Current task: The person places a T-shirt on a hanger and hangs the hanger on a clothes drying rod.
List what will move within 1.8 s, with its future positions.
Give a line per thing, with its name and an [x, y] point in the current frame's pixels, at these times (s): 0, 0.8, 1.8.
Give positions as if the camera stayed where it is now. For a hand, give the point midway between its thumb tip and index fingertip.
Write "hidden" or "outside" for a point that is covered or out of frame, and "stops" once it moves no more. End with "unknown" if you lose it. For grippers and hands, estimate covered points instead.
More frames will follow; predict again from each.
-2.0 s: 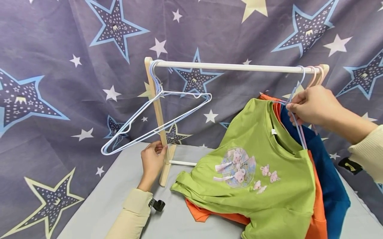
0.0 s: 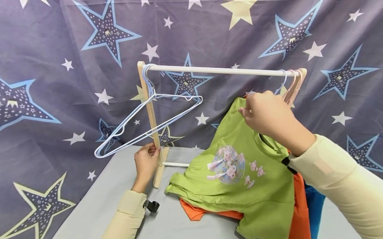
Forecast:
light blue clothes hanger: [279, 91] [271, 108] [271, 108]
right hand: [241, 114] [209, 140] unknown

